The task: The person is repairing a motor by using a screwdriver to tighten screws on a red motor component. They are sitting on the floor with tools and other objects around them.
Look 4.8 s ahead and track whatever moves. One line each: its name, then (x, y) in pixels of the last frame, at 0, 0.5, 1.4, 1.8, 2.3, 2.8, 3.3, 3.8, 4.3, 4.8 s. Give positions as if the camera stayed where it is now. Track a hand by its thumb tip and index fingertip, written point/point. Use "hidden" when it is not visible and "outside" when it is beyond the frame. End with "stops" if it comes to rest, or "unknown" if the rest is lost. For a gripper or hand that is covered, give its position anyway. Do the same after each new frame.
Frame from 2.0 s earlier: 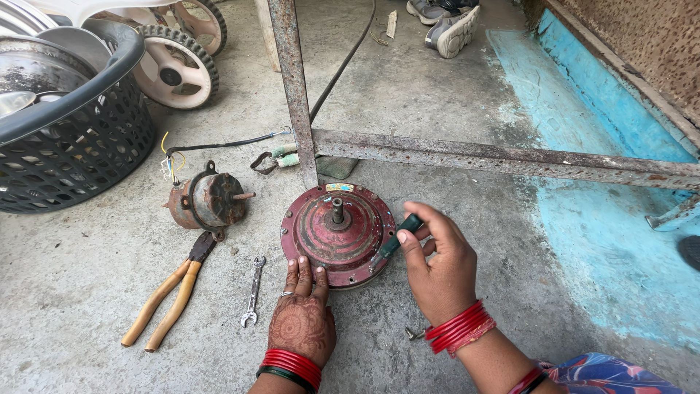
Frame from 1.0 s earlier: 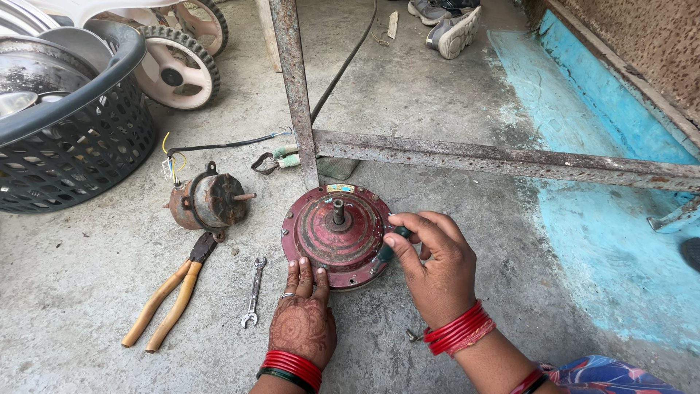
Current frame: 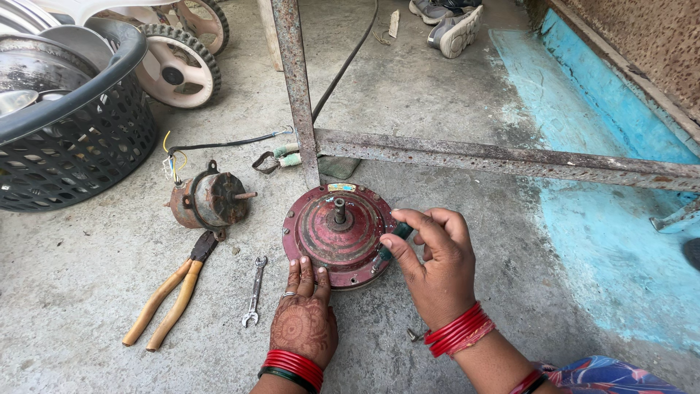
green-handled screwdriver: (388, 248) (385, 245) (382, 246) (384, 248) (394, 245) (414, 243) (393, 291) (376, 300) stops
right hand: (386, 238)/(397, 212) (391, 235)/(400, 208) (390, 239)/(391, 210) (388, 238)/(392, 215) (403, 238)/(393, 209) (419, 231)/(424, 207) (402, 268)/(406, 261) (385, 275)/(383, 240) (375, 274)/(369, 261) (373, 276)/(369, 253)

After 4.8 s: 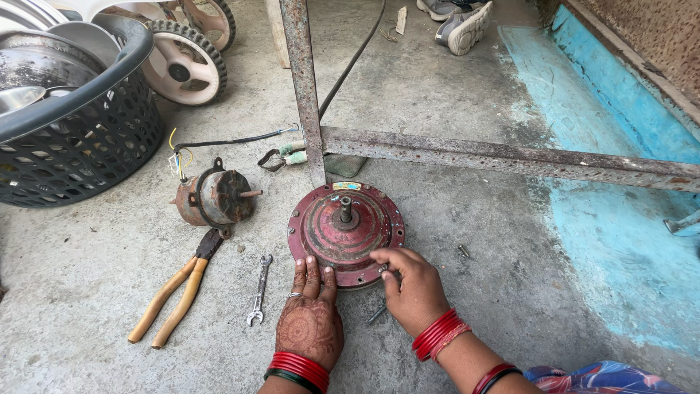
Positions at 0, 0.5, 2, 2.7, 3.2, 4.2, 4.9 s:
small silver wrench: (260, 290) (260, 290) (260, 290) (260, 290) (260, 290) (266, 309) (278, 309)
small metal screw: (383, 268) (379, 276) (440, 251) (459, 249) (457, 256) hidden (452, 256)
left hand: (326, 307)/(327, 264) (326, 308)/(327, 264) (323, 311)/(327, 266) (323, 312)/(328, 266) (326, 313)/(329, 267) (275, 324)/(249, 318) (285, 317)/(264, 314)
right hand: (379, 276)/(375, 252) (382, 282)/(374, 249) (444, 239)/(435, 228) (453, 249)/(452, 240) (452, 260)/(453, 243) (410, 280)/(403, 257) (421, 294)/(408, 263)

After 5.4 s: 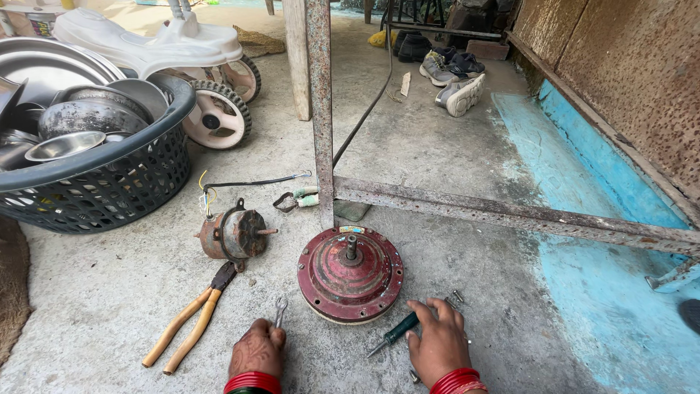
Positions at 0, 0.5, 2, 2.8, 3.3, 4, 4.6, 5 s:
small silver wrench: (276, 325) (346, 323) (387, 307) (410, 317) (406, 324) (386, 294) (424, 326) (429, 309)
left hand: (279, 326)/(271, 329) (337, 319)/(342, 320) (309, 303)/(320, 315) (349, 335)/(323, 275) (337, 333)/(324, 279) (339, 328)/(320, 279) (351, 326)/(327, 281) (352, 328)/(321, 278)
right hand: (410, 336)/(411, 302) (352, 346)/(353, 330) (398, 316)/(387, 322) (427, 318)/(424, 328) (414, 323)/(418, 331) (389, 286)/(396, 275) (430, 332)/(433, 329) (442, 313)/(440, 319)

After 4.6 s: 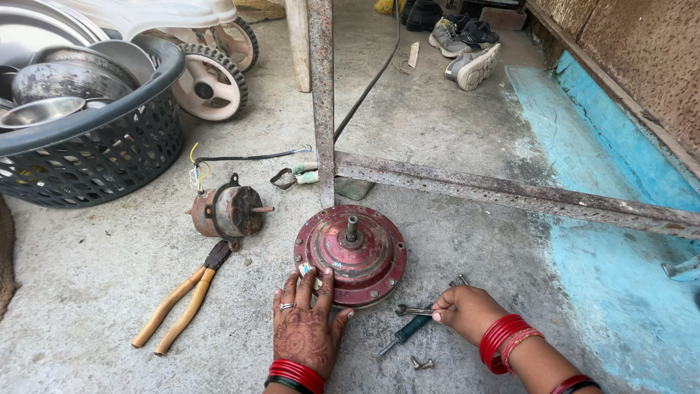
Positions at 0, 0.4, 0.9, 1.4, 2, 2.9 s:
small silver wrench: (428, 312) (433, 295) (427, 300) (424, 297) (412, 275) (416, 302)
right hand: (434, 319)/(436, 315) (446, 299)/(444, 305) (436, 304)/(436, 309) (430, 300)/(434, 307) (421, 270)/(423, 267) (429, 316)/(419, 309)

